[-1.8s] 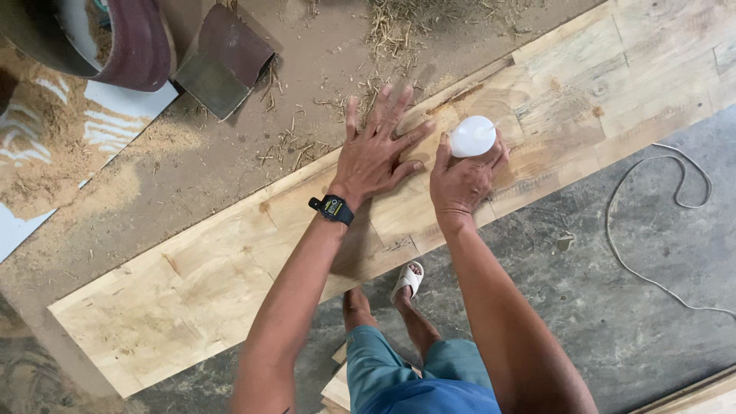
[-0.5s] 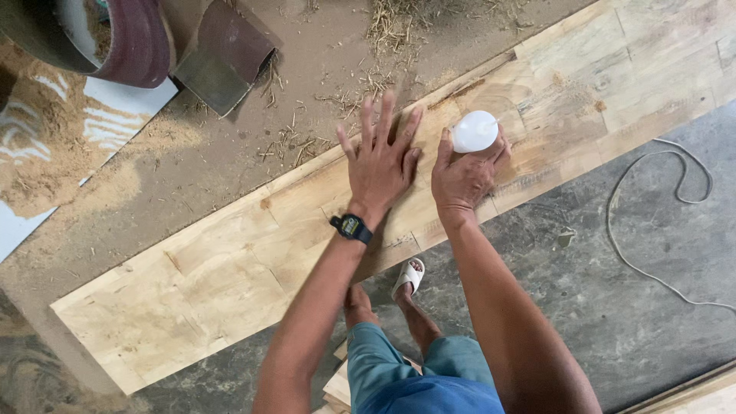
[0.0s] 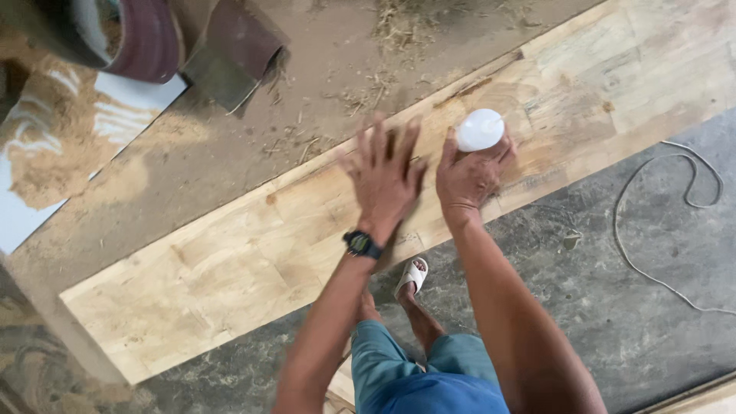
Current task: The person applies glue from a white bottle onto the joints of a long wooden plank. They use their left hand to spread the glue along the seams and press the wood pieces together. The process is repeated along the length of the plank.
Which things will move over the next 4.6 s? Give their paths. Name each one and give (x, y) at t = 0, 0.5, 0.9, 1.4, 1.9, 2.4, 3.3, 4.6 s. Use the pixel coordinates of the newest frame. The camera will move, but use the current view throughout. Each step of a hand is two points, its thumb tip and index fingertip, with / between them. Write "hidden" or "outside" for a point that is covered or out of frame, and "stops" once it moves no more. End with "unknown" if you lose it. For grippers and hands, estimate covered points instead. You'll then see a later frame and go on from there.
white plastic glue bottle: (480, 132) (482, 133) (482, 133) (483, 133) (482, 131) (481, 132) (481, 131) (443, 184)
left hand: (425, 158)/(415, 120) (403, 160)/(407, 123) (400, 161)/(401, 119) (388, 168)/(378, 126) (403, 151)/(399, 107) (411, 151)/(408, 103) (360, 182)/(325, 154) (267, 224)/(218, 220)
right hand: (453, 137)/(500, 130) (455, 135)/(503, 128) (455, 135)/(503, 129) (455, 134)/(503, 127) (456, 132)/(507, 129) (456, 132)/(506, 127) (454, 134)/(501, 127) (426, 197)/(451, 201)

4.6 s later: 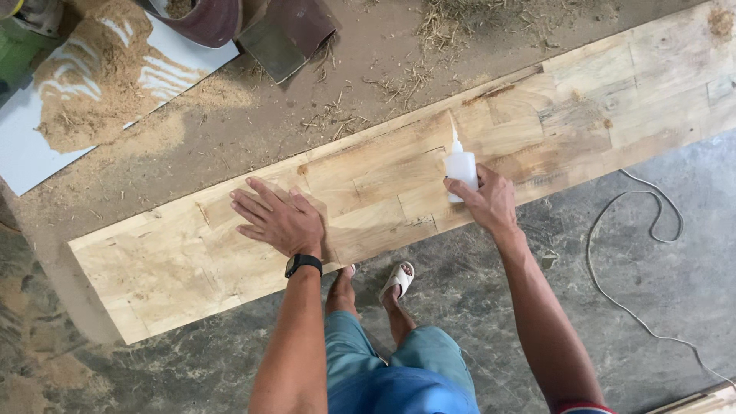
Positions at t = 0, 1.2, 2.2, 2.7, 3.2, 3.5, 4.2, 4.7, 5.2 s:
white plastic glue bottle: (461, 171) (443, 181) (456, 168) (474, 151) (482, 158) (469, 159) (454, 148) (450, 148) (448, 149)
left hand: (294, 192)/(249, 182) (293, 192)/(249, 181) (289, 197)/(241, 184) (147, 169)/(134, 155) (108, 105)/(106, 105) (133, 113)/(131, 113) (355, 142)/(355, 145) (361, 178)/(345, 141) (405, 165)/(385, 124)
right hand: (446, 181)/(466, 188) (430, 191)/(449, 191) (435, 163)/(471, 155) (455, 143)/(497, 162) (458, 147)/(501, 170) (444, 150)/(489, 172) (430, 146)/(468, 156) (425, 146)/(467, 150) (424, 146)/(463, 150)

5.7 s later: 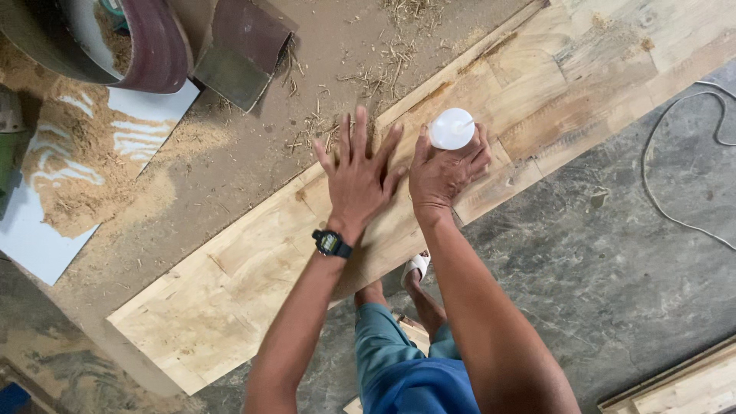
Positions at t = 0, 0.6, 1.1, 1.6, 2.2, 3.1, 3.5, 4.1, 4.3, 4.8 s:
white plastic glue bottle: (452, 130) (452, 132) (451, 129) (451, 129) (451, 129) (451, 128) (453, 127) (452, 128) (454, 124) (467, 124)
left hand: (404, 164)/(397, 121) (397, 158)/(388, 111) (408, 152)/(416, 106) (408, 146)/(405, 95) (408, 144)/(412, 96) (412, 147)/(414, 97) (414, 149)/(420, 100) (331, 161)/(301, 122) (287, 217)/(259, 191) (412, 158)/(419, 111)
right hand: (424, 131)/(470, 126) (424, 131)/(470, 126) (425, 130)/(470, 126) (425, 131)/(471, 126) (425, 130)/(473, 124) (425, 131)/(472, 125) (424, 131)/(471, 126) (422, 132)/(473, 125) (423, 133)/(473, 125) (438, 125)/(489, 125)

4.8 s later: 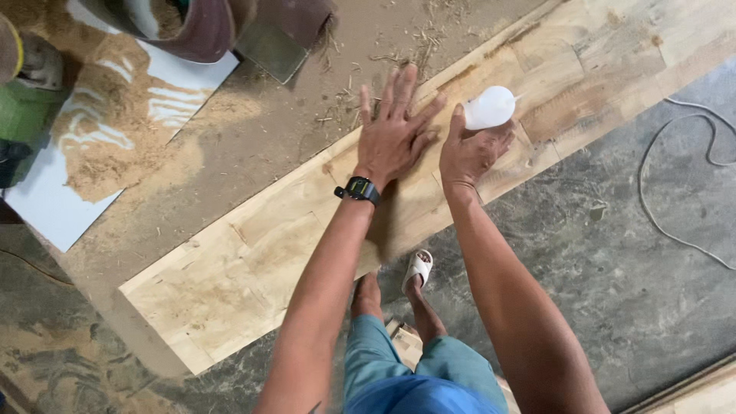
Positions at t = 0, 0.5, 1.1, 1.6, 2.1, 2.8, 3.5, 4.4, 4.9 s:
white plastic glue bottle: (489, 109) (483, 110) (482, 109) (483, 109) (483, 109) (479, 119) (488, 156) (497, 151) (452, 171)
left hand: (439, 134)/(445, 92) (432, 123)/(427, 79) (429, 132)/(428, 92) (425, 128)/(416, 84) (426, 132)/(430, 87) (295, 201)/(261, 181) (389, 194)/(390, 159) (361, 162)/(346, 127) (283, 199)/(245, 187)
right hand: (461, 109)/(509, 110) (455, 111)/(505, 114) (452, 112)/(497, 110) (454, 111)/(497, 110) (456, 111)/(509, 114) (448, 129)/(480, 119) (463, 171)/(491, 149) (468, 167)/(494, 142) (441, 194)/(461, 181)

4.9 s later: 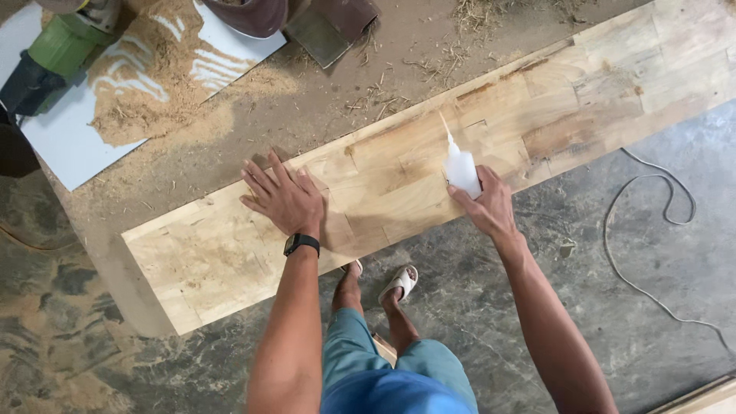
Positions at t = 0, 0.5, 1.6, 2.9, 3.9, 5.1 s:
white plastic glue bottle: (461, 171) (452, 168) (460, 164) (508, 137) (520, 136) (513, 121)
left hand: (304, 173)/(271, 156) (303, 172)/(272, 155) (303, 172)/(273, 156) (265, 167)/(242, 144) (176, 97)/(175, 98) (414, 121)/(420, 110)
right hand: (449, 190)/(467, 183) (444, 183)/(463, 184) (451, 177)/(466, 179) (490, 132)/(532, 139) (490, 128)/(543, 144) (486, 114)/(526, 119)

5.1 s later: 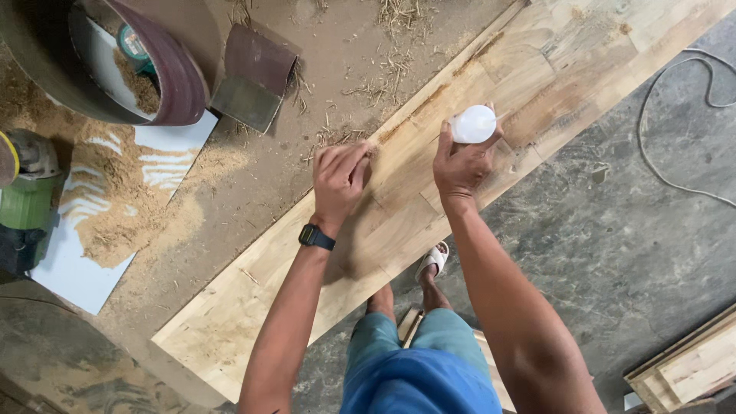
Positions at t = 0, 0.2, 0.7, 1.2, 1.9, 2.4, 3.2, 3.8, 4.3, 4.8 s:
white plastic glue bottle: (473, 125) (471, 127) (468, 127) (468, 128) (472, 125) (475, 121) (473, 114) (381, 239) (371, 237) (380, 230)
left hand: (367, 161)/(368, 149) (375, 181)/(371, 149) (398, 189)/(383, 144) (399, 178)/(380, 135) (391, 172)/(366, 133) (402, 168)/(386, 129) (279, 276)/(236, 274) (268, 278)/(226, 285) stops
right hand: (442, 125)/(488, 119) (443, 123)/(489, 112) (442, 125)/(489, 112) (442, 126)/(488, 113) (440, 123)/(488, 118) (445, 127)/(494, 126) (442, 122)/(495, 111) (371, 260)/(395, 237) (366, 254)/(391, 234) (370, 247)/(396, 230)

